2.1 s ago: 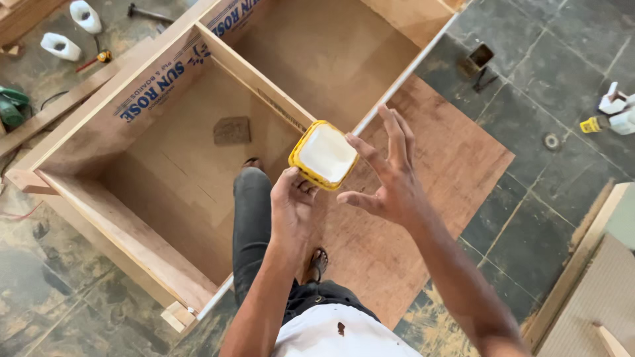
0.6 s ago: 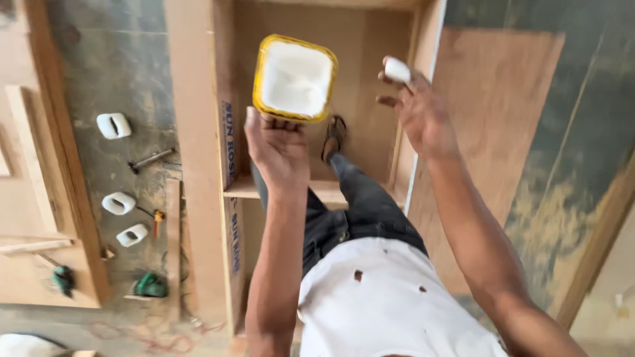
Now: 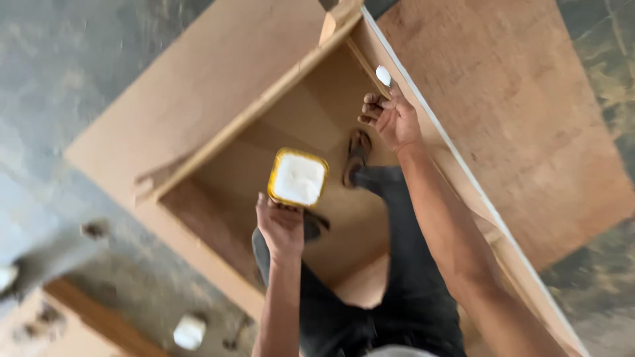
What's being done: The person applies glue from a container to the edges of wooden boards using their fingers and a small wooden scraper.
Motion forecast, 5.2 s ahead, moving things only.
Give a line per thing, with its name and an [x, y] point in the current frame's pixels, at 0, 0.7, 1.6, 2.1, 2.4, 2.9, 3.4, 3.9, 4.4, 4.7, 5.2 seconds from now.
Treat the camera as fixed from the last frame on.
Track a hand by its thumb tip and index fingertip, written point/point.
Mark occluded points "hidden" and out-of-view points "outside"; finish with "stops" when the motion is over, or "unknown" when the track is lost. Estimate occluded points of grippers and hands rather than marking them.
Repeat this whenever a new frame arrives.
yellow square tub of white glue: [299, 178] [304, 126] [303, 135] [301, 137] [296, 139] [287, 147] [289, 144] [287, 142] stops
left hand: [255, 190]/[277, 183] [280, 127]/[288, 132] [279, 135]/[289, 138] [277, 138]/[287, 139] [272, 142]/[281, 142] [264, 149]/[271, 151] [265, 149]/[276, 144] [264, 146]/[273, 143] [264, 147]/[274, 143] [264, 146]/[274, 141] [261, 143]/[269, 143]
right hand: [386, 101]/[380, 78] [354, 55]/[371, 26] [341, 63]/[361, 39] [334, 79]/[339, 54] [345, 99]/[346, 75] [348, 62]/[364, 38] [347, 76]/[363, 49] [334, 87]/[321, 63] [337, 83]/[323, 56] [326, 91]/[310, 64] [310, 104]/[297, 74]

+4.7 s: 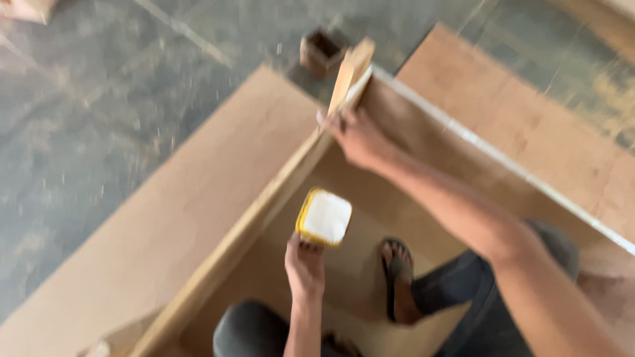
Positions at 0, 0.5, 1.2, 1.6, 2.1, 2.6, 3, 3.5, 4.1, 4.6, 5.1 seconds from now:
yellow square tub of white glue: [323, 217] [316, 216] [301, 218] [300, 219] [288, 226] [248, 239] [155, 348] outside outside outside outside
left hand: [293, 233]/[304, 223] [286, 231]/[297, 228] [264, 239]/[285, 237] [262, 237]/[276, 229] [253, 247]/[272, 244] [215, 280]/[236, 274] outside outside outside outside outside
right hand: [349, 140]/[322, 113] [337, 159]/[313, 123] [332, 165]/[329, 129] [318, 223]/[312, 194] [298, 280]/[295, 227] [293, 260]/[261, 234] [230, 343]/[184, 336] outside [136, 355]/outside [143, 340]/outside [153, 329]/[115, 348]

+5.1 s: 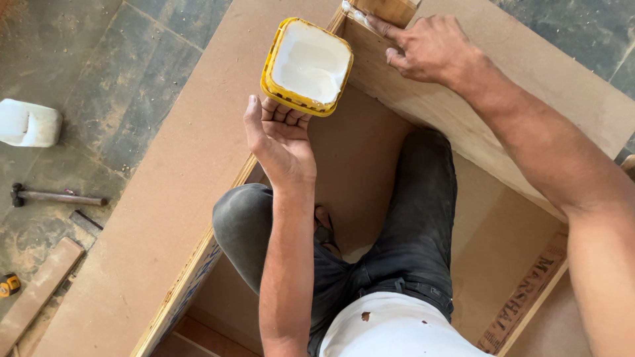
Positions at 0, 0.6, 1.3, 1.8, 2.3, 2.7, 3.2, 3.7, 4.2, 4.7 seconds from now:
yellow square tub of white glue: [308, 66] [314, 70] [327, 73] [334, 80] [318, 70] [309, 67] [310, 66] [314, 65] [317, 72] [313, 74]
left hand: [249, 101]/[281, 94] [255, 100]/[285, 95] [271, 101]/[298, 99] [278, 103]/[309, 98] [268, 110]/[296, 97] [260, 108]/[286, 97] [263, 109]/[288, 96] [264, 108]/[289, 100] [266, 110]/[289, 102] [266, 105]/[290, 94]
right hand: [390, 55]/[371, 19] [398, 64]/[384, 26] [410, 77]/[411, 40] [348, 148]/[344, 85] [363, 143]/[349, 98] [388, 64]/[381, 21] [395, 68]/[385, 26] [404, 82]/[400, 38] [380, 104]/[391, 39] [319, 147]/[315, 83]

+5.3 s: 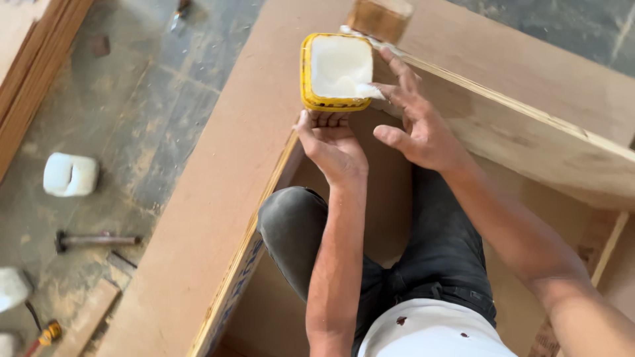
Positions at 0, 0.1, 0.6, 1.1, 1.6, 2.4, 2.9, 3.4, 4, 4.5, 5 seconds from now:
yellow square tub of white glue: [337, 72] [365, 61] [506, 53] [548, 77] [568, 56] [544, 152] [540, 172] [547, 179] [548, 185] [545, 181] [530, 170]
left hand: [298, 114]/[319, 102] [324, 104]/[342, 98] [452, 69]/[471, 72] [499, 76]/[520, 83] [512, 56]/[530, 67] [501, 129]/[520, 144] [501, 147]/[509, 165] [510, 151]/[518, 169] [512, 157]/[518, 176] [509, 155]/[513, 171] [492, 149]/[496, 164]
right hand: [377, 133]/[364, 88] [418, 135]/[404, 95] outside [623, 192]/outside [598, 207]/outside outside outside outside outside [622, 202]/outside outside

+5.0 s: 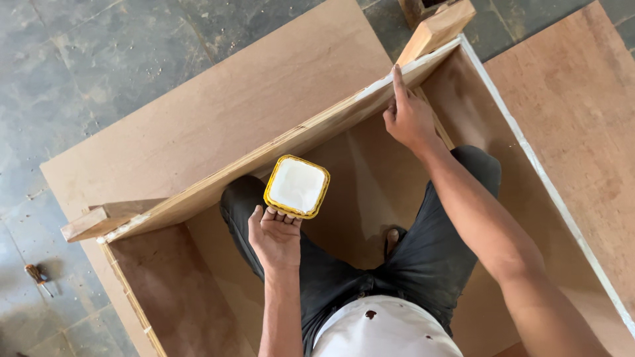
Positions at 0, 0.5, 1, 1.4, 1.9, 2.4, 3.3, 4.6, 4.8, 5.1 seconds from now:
yellow square tub of white glue: [297, 186] [285, 192] [279, 199] [269, 207] [286, 209] [255, 217] [204, 226] [211, 220] [215, 220] [210, 222]
left hand: [258, 207]/[272, 210] [246, 215]/[262, 217] [241, 226]/[258, 225] [230, 236]/[250, 229] [253, 251]/[273, 234] [213, 247]/[227, 250] [180, 255]/[191, 252] [182, 249]/[196, 245] [186, 250]/[199, 247] [179, 252]/[194, 248]
right hand: [389, 108]/[398, 62] [353, 139]/[353, 94] [337, 132]/[332, 91] [338, 133]/[333, 93] [351, 129]/[347, 86] [305, 184]/[300, 151] [235, 273]/[218, 232] [320, 155]/[325, 124] [310, 160]/[313, 141] [291, 163]/[291, 145]

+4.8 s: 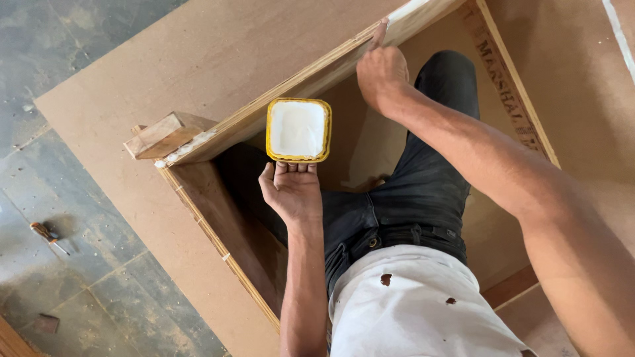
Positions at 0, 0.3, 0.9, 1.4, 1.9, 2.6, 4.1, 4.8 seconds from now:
yellow square tub of white glue: [299, 130] [295, 132] [309, 136] [310, 133] [311, 129] [314, 133] [297, 148] [277, 161]
left hand: [268, 165]/[283, 162] [262, 167]/[279, 162] [277, 163]/[291, 155] [279, 158]/[292, 157] [278, 154]/[289, 156] [282, 154]/[293, 155] [267, 176]/[278, 172] [253, 190]/[264, 178]
right hand: [383, 68]/[387, 45] [364, 71]/[364, 49] [409, 45]/outside [393, 68]/[402, 15] [379, 66]/[393, 7] [354, 78]/[358, 24] [338, 97]/[342, 48] [317, 110]/[314, 59]

